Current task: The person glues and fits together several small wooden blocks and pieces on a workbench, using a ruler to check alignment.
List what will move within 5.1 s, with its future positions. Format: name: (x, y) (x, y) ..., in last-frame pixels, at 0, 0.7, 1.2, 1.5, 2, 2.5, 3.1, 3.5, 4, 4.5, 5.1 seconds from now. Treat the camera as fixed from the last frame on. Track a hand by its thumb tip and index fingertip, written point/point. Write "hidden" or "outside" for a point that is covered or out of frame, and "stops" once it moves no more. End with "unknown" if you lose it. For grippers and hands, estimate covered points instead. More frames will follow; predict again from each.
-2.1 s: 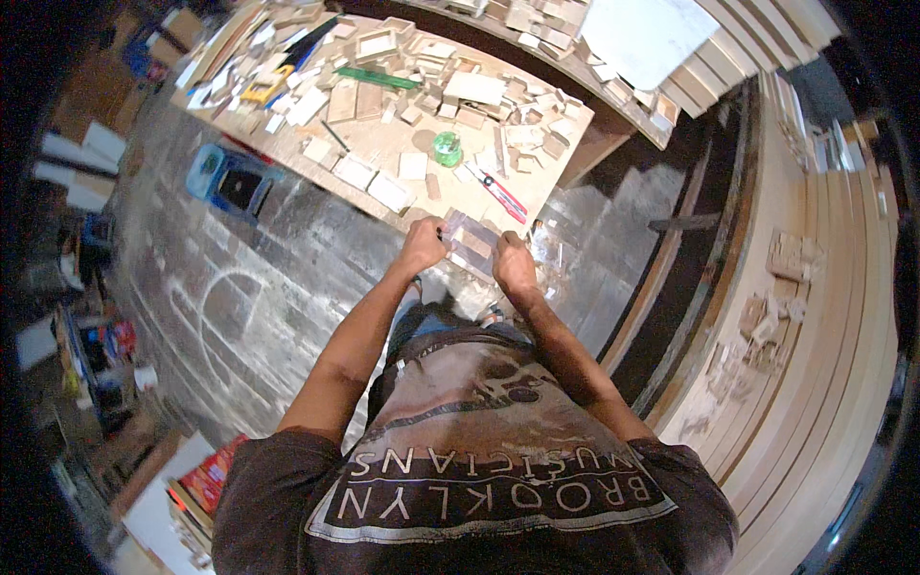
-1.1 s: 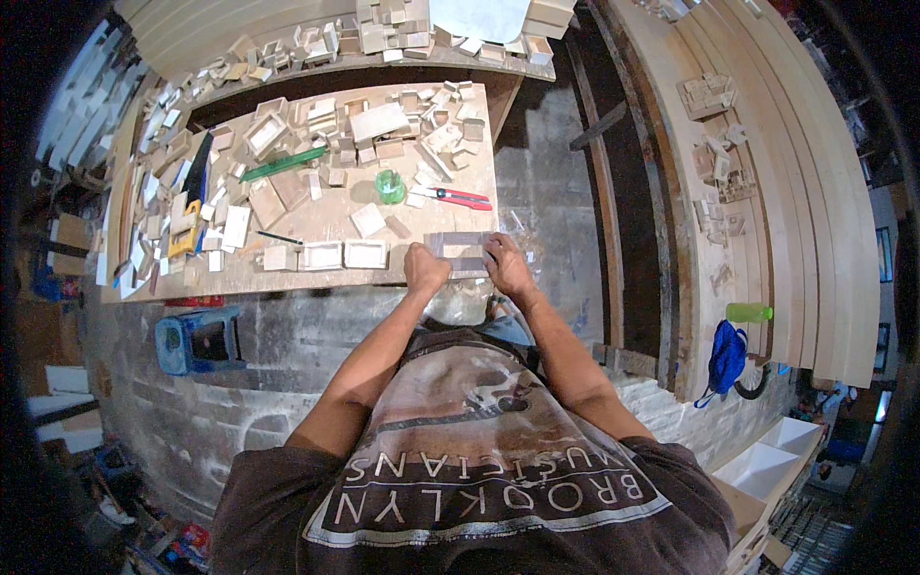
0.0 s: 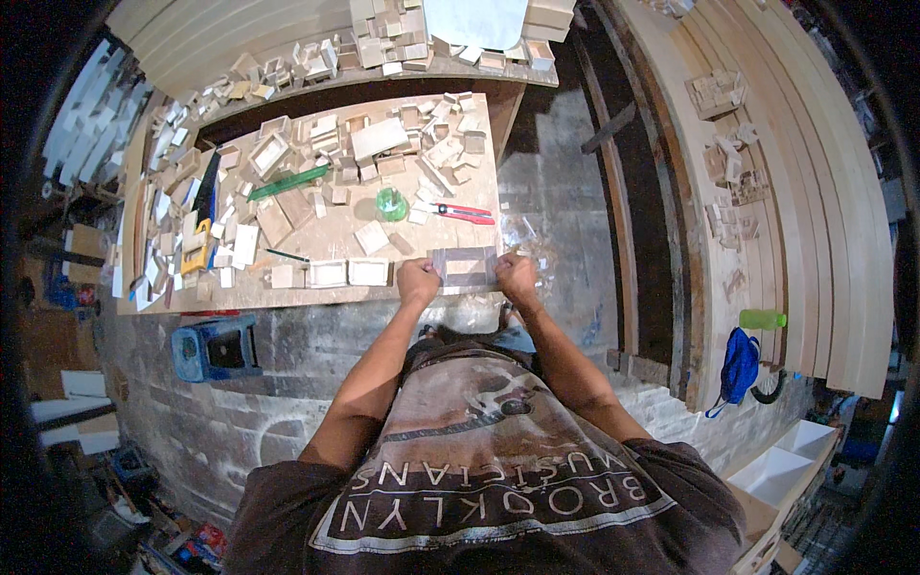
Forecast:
small thin wooden strip: (401, 243) (401, 243) (401, 243) (401, 243) hidden hidden hidden hidden (431, 251) (424, 259) (415, 266)
left hand: (431, 269)/(430, 264) (417, 312)/(420, 313) (378, 384)/(369, 389) (368, 385)/(359, 388) (378, 392)/(376, 397) (349, 395)/(343, 398) (301, 351)/(294, 348) (303, 343)/(297, 338) (319, 372)/(312, 369) (335, 396)/(327, 393) (321, 385)/(314, 381)
right hand: (499, 264)/(499, 261) (534, 296)/(542, 299) (555, 366)/(568, 366) (537, 309)/(548, 310) (393, 288)/(385, 243) (399, 287)/(385, 249) (404, 286)/(385, 248) (402, 287)/(385, 248) (423, 250)/(427, 234) (422, 258)/(426, 242) (420, 281)/(414, 251)

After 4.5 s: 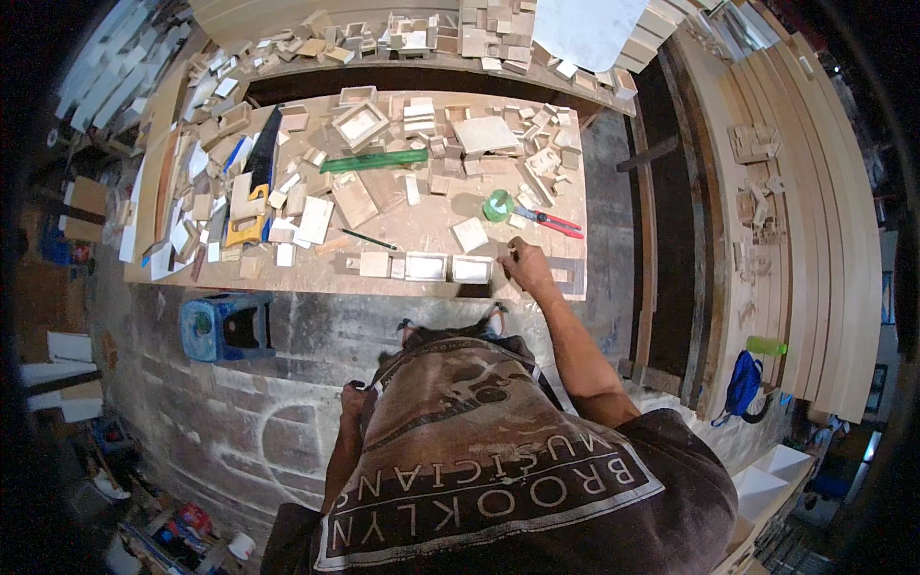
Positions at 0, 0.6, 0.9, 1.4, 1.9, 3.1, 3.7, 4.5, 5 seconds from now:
small thin wooden strip: (507, 260) (499, 266) (501, 265) (513, 261) (488, 277) (514, 287) (453, 262) (447, 262) (456, 269)
left hand: (375, 387)/(365, 383) (365, 375)/(355, 370) (375, 380)/(364, 378) (380, 325)/(372, 327) (478, 281)/(479, 266) (432, 278)/(441, 234) (418, 270)/(428, 229) (438, 283)/(435, 226) (455, 299)/(433, 225)
right hand: (506, 259)/(511, 244) (502, 281)/(500, 251) (504, 281)/(504, 252) (507, 275)/(525, 242) (478, 301)/(489, 259) (505, 302)/(517, 270) (449, 289)/(463, 244) (452, 290)/(462, 251) (457, 305)/(466, 265)

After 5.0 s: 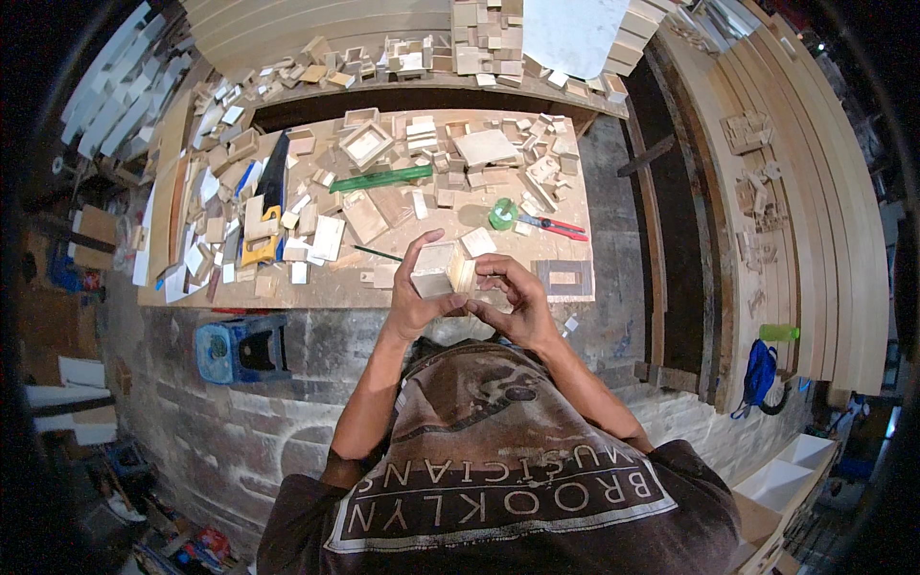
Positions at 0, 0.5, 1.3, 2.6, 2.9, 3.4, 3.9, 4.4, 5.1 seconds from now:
small thin wooden strip: (466, 273) (454, 273) (462, 287) (465, 289) (464, 289) (461, 283) (492, 272) (516, 281) (522, 287)
small open wooden box: (438, 269) (441, 278) (436, 283) (439, 286) (440, 290) (438, 285) (437, 268) (444, 264) (449, 278)
left hand: (467, 301)/(442, 233) (432, 281)/(459, 256) (454, 292)/(447, 267) (461, 304)/(434, 265) (460, 308)/(437, 268) (462, 302)/(444, 271) (452, 285)/(431, 248) (443, 280)/(452, 238) (440, 287)/(469, 245)
right hand: (470, 307)/(475, 268) (469, 282)/(470, 266) (475, 296)/(471, 283) (469, 297)/(465, 291) (472, 291)/(470, 284) (469, 293)/(468, 285) (500, 275)/(500, 266) (523, 289)/(524, 280) (527, 294)/(528, 284)

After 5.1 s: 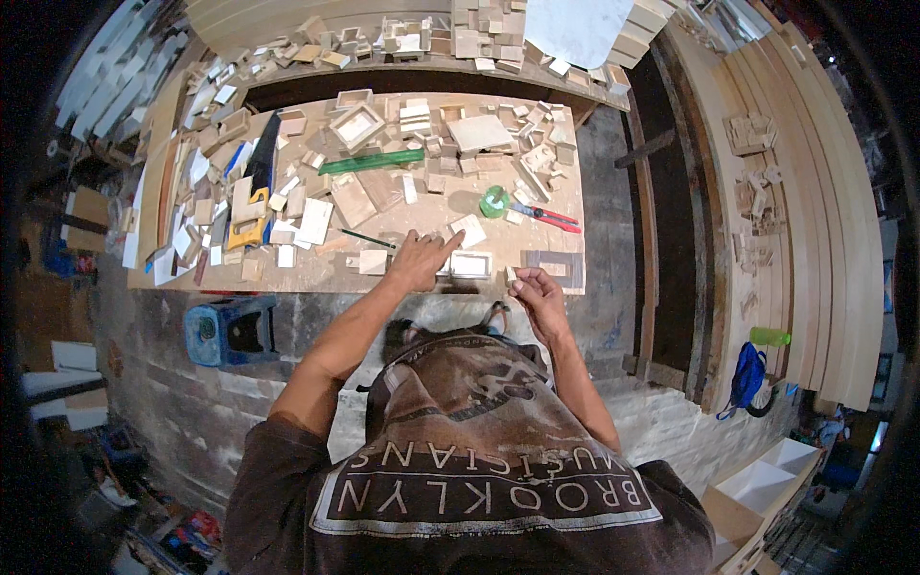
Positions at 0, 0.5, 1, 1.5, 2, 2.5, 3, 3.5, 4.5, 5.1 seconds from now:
small thin wooden strip: (510, 277) (510, 284) (477, 311) (483, 288) (426, 229) stops
flat square wooden panel: (469, 230) (469, 230) (469, 230) (469, 230) (469, 230) (469, 230) (469, 230) (469, 230) (466, 230) (491, 259)
left hand: (428, 273)/(459, 232) (385, 281)/(391, 225) (384, 268)/(387, 246) (365, 271)/(365, 228) (362, 271)/(364, 244) (362, 271)/(365, 247) (365, 271)/(368, 251) (362, 273)/(365, 252) (342, 257)/(336, 230) (421, 274)/(441, 245)
right hand: (516, 285)/(518, 274) (525, 279)/(514, 272) (490, 295)/(484, 295) (482, 291)/(483, 284) (436, 234)/(428, 230) (456, 285)/(452, 245) (450, 284)/(442, 246) (446, 282)/(445, 241) (467, 242)/(481, 225) (492, 264)/(498, 253)

